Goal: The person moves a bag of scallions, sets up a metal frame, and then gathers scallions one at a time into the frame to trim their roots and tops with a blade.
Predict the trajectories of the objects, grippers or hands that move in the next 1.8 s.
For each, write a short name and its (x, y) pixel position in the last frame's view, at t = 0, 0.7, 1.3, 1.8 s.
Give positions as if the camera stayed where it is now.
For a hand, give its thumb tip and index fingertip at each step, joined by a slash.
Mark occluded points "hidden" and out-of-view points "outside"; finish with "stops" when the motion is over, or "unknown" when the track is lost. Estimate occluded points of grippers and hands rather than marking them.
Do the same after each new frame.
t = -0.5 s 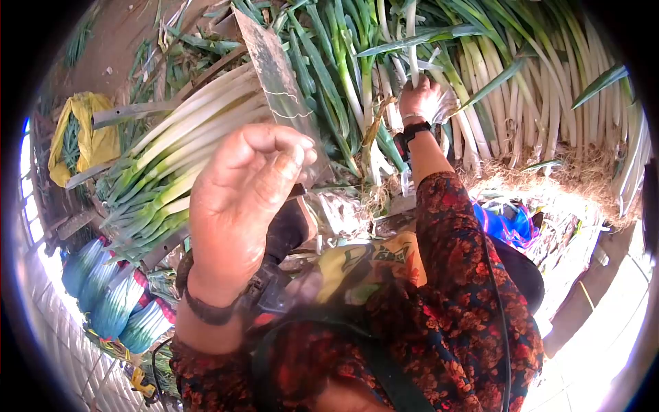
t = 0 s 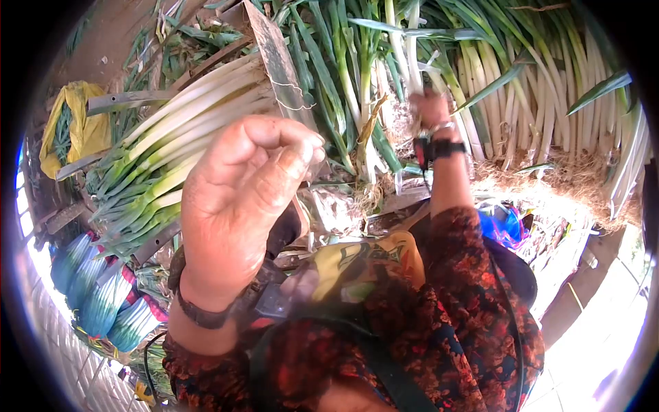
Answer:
small bunch of scallions: (406, 46) (377, 21) (362, 206) (428, 341)
left hand: (290, 152)/(306, 142) (290, 103)/(301, 94) (383, 164)/(382, 170) (441, 282)/(484, 210)
right hand: (410, 95)/(414, 93) (366, 49)/(361, 58) (407, 272)/(395, 272) outside/(408, 397)

